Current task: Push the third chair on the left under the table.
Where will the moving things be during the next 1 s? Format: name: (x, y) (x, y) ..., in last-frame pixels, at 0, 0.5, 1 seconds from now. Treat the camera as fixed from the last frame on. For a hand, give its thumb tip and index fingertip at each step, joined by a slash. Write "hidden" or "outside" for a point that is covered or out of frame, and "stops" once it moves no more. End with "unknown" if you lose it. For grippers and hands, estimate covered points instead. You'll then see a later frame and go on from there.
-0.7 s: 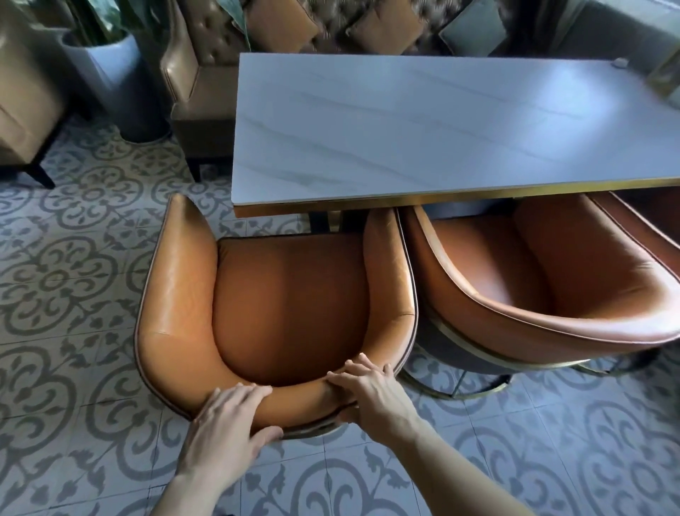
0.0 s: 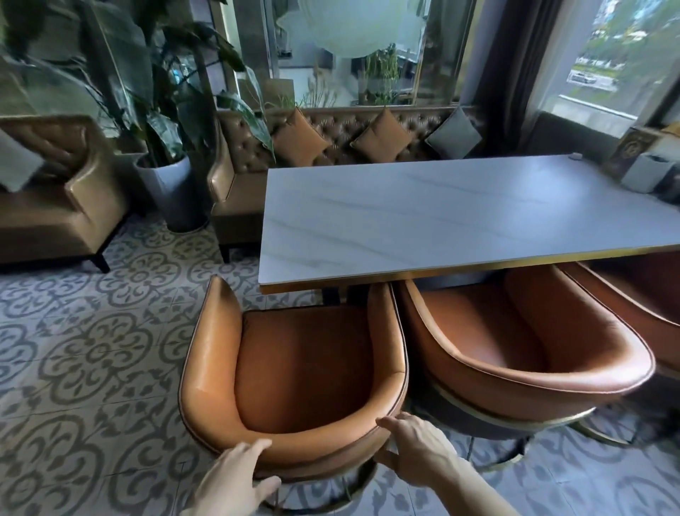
orange leather tub chair: (297, 378) (297, 378) (305, 365)
left hand: (284, 471)/(275, 431) (299, 466)/(292, 418) (300, 454)/(295, 420)
right hand: (375, 451)/(375, 415) (347, 466)/(339, 408) (352, 440)/(337, 413)

